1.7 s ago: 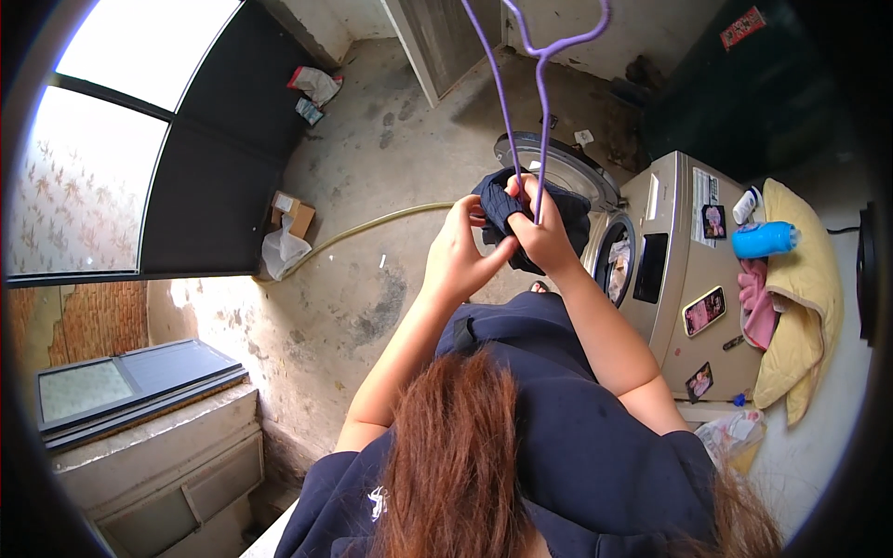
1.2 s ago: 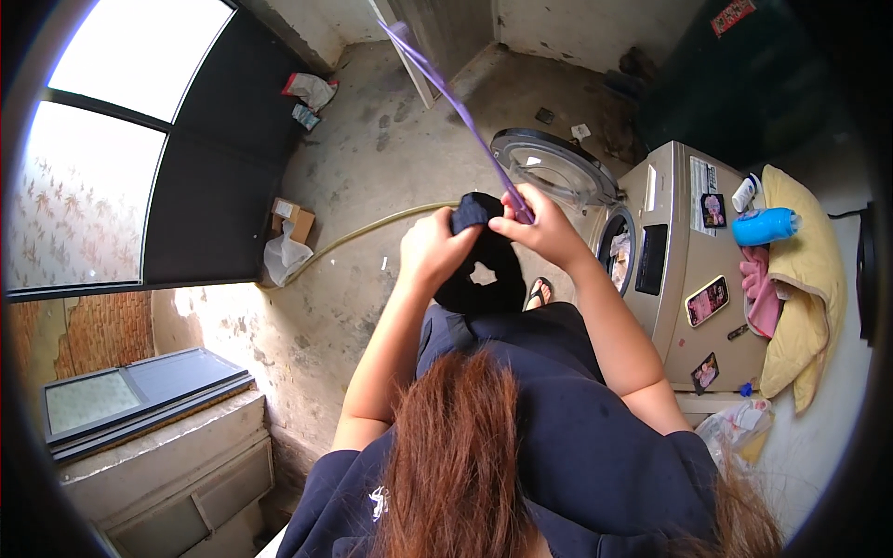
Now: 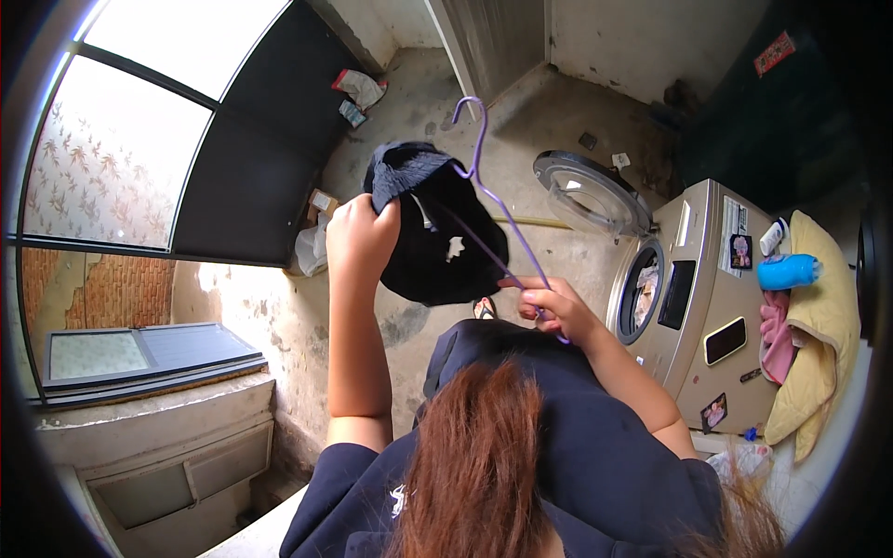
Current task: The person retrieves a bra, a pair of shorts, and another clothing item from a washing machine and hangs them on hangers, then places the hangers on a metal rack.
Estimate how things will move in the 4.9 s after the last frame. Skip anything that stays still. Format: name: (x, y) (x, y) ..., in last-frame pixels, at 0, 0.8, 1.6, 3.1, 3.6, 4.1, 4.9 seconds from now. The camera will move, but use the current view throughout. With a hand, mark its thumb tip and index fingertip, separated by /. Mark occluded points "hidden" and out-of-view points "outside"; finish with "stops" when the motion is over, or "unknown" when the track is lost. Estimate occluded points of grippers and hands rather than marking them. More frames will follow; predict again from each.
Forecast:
dark navy shorts: (435, 230) (440, 227) (456, 221) (486, 237) (487, 231) (502, 241) (504, 226)
purple clothes hanger: (488, 223) (499, 175) (432, 193) (499, 183) (507, 184) (481, 202) (434, 192)
left hand: (392, 194)/(374, 213) (431, 142)/(406, 147) (327, 181)/(316, 191) (366, 189)/(342, 186) (350, 197)/(327, 196) (384, 206)/(364, 218) (349, 206)/(336, 224)
right hand: (526, 293)/(504, 291) (596, 232)/(552, 242) (576, 214)/(572, 205) (596, 192)/(614, 187) (620, 192)/(637, 201) (596, 217)/(616, 198) (639, 212)/(634, 205)

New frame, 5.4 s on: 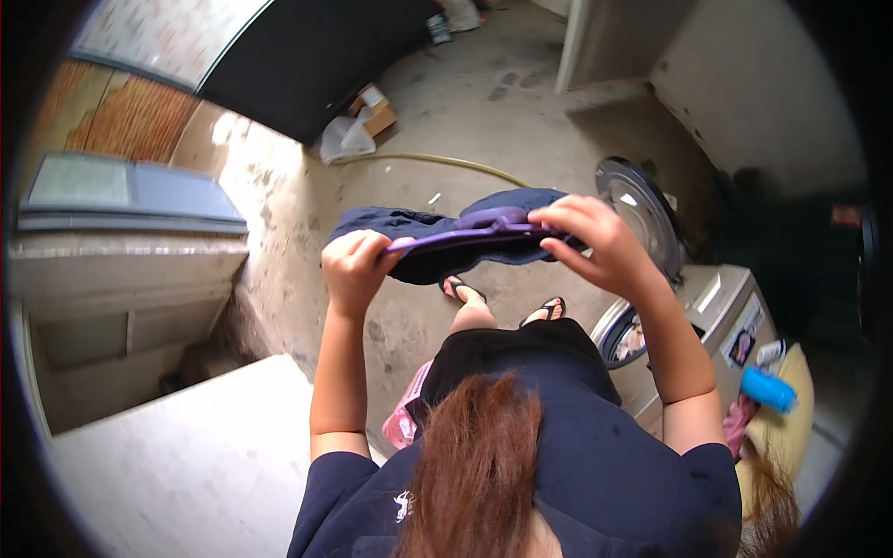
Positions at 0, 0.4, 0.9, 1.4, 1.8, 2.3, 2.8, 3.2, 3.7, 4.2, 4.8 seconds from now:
dark navy shorts: (453, 246) (259, 318) (170, 309) (145, 207) (143, 181) (129, 167) (132, 114) (130, 118) (117, 134) (107, 154) (93, 202)
purple clothes hanger: (474, 232) (324, 296) (218, 267) (165, 181) (141, 162) (145, 142) (146, 119) (143, 114) (128, 129) (114, 158) (101, 200)
left hand: (405, 241)/(382, 251) (303, 301)/(292, 317) (201, 325)/(192, 319) (182, 262)/(183, 260) (161, 233)/(161, 232) (131, 182)/(129, 179) (145, 136)/(146, 136) (144, 123)/(146, 123) (132, 130)/(133, 130) (120, 154)/(120, 155) (104, 198)/(104, 199)
right hand: (548, 246)/(539, 220) (338, 293)/(343, 286) (227, 246)/(236, 248) (167, 179)/(167, 182) (139, 163)/(139, 162) (142, 140)/(145, 137) (142, 123)/(143, 123) (142, 117)/(143, 117) (130, 128)/(130, 132) (118, 155)/(118, 157) (104, 199)/(104, 200)

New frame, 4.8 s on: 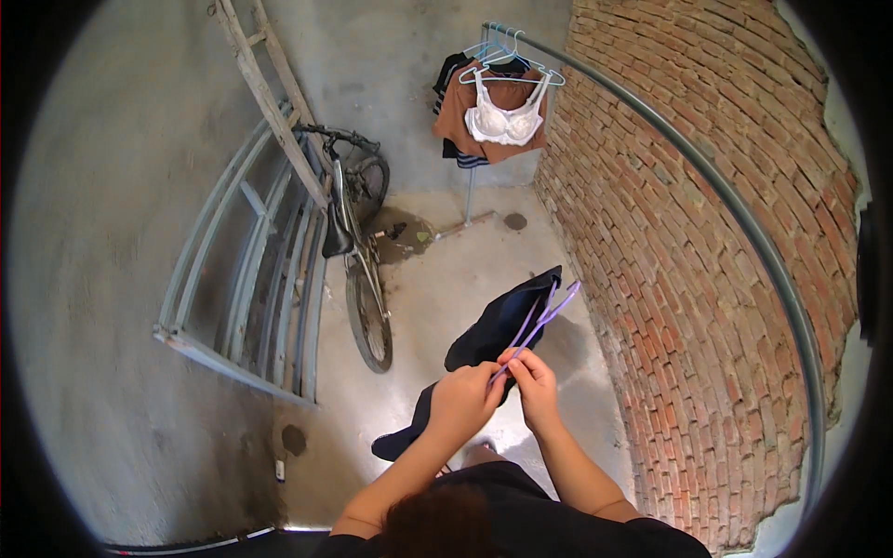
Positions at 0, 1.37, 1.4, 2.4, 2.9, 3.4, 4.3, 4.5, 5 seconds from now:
dark navy shorts: (488, 342) (479, 102) (481, 105) (562, 124) hidden hidden hidden hidden hidden
purple clothes hanger: (527, 332) (516, 63) (517, 65) hidden hidden hidden hidden hidden hidden
left hand: (501, 377)/(497, 370) (497, 70)/(498, 74) (495, 74)/(496, 78) (540, 357)/(530, 358) (553, 548)/(541, 541) outside outside outside outside
right hand: (511, 360)/(502, 359) (504, 77)/(517, 69) (504, 83)/(519, 73) (507, 508)/(515, 504) outside unknown

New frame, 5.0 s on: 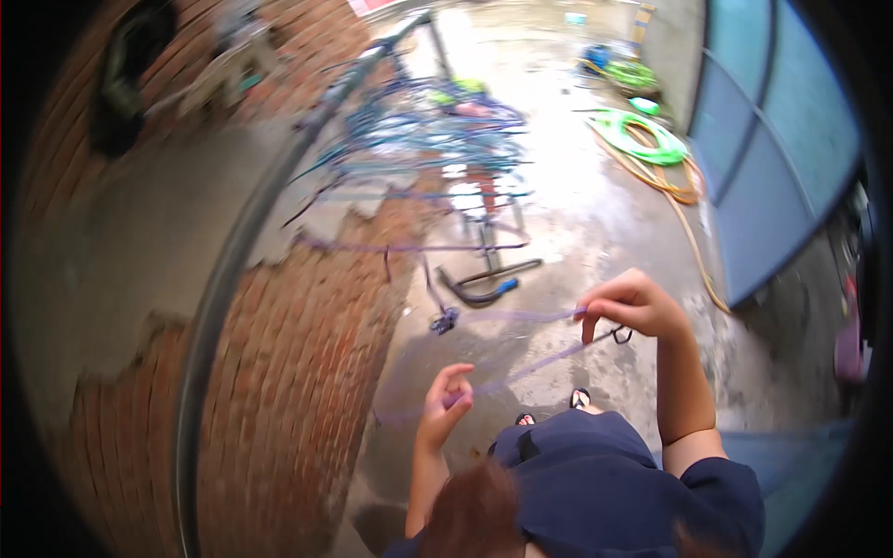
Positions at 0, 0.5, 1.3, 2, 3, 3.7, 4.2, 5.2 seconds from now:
purple clothes hanger: (495, 356) (720, 298) (827, 325) hidden hidden (847, 230) (843, 251) hidden
left hand: (470, 397)/(469, 369) (618, 291)/(628, 304) (811, 263)/(808, 276) (857, 293)/(853, 302) unknown
right hand: (591, 309)/(581, 318) (777, 335)/(766, 335) (819, 361)/(809, 348) unknown

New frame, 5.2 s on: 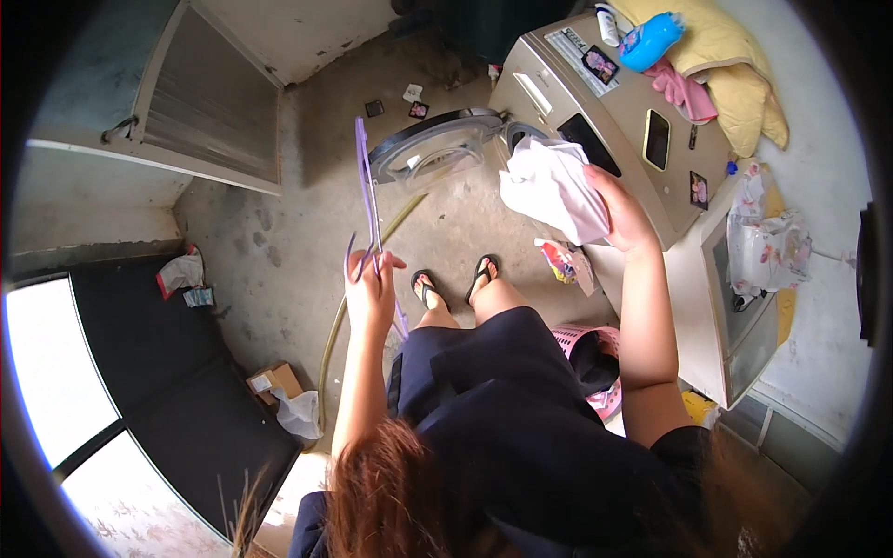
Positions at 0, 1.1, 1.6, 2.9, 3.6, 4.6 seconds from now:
purple clothes hanger: (374, 237) (411, 199) (356, 167) (435, 198) (447, 257) (465, 237)
pale pink underwear: (555, 188) (554, 159) (510, 104) (478, 252) (494, 312) (430, 278)
left hand: (386, 255)/(392, 267) (449, 162)/(438, 172) (334, 160)/(372, 158) (448, 180)/(471, 226) (444, 319)/(498, 268) (395, 245)/(402, 207)
right hand: (586, 169)/(563, 169) (661, 106)/(643, 91) (591, 93)/(539, 60) (528, 162)/(520, 106) (465, 157)/(435, 84) (525, 236)/(496, 230)

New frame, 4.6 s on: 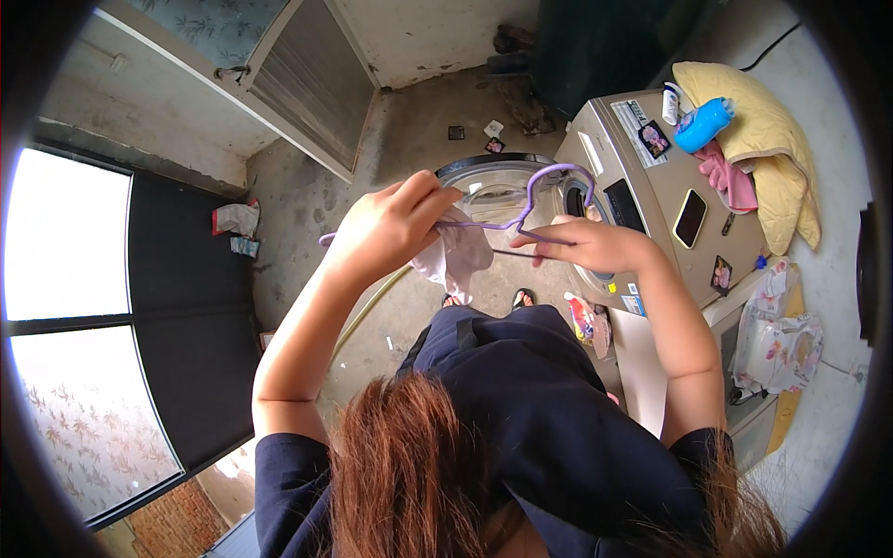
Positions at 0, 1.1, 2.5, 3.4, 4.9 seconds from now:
purple clothes hanger: (488, 237) (563, 211) (453, 126) (362, 126) (431, 203)
pale pink underwear: (452, 254) (380, 198) (401, 202) (402, 209) (477, 201)
left hand: (435, 225)/(448, 198) (348, 158)/(344, 134) (392, 129)/(378, 126) (293, 152)/(287, 171) (385, 203)/(368, 214)
right hand: (536, 253)/(517, 245) (628, 279)/(571, 267) (489, 207)/(476, 205) (517, 192)/(513, 198) (578, 189)/(582, 177)

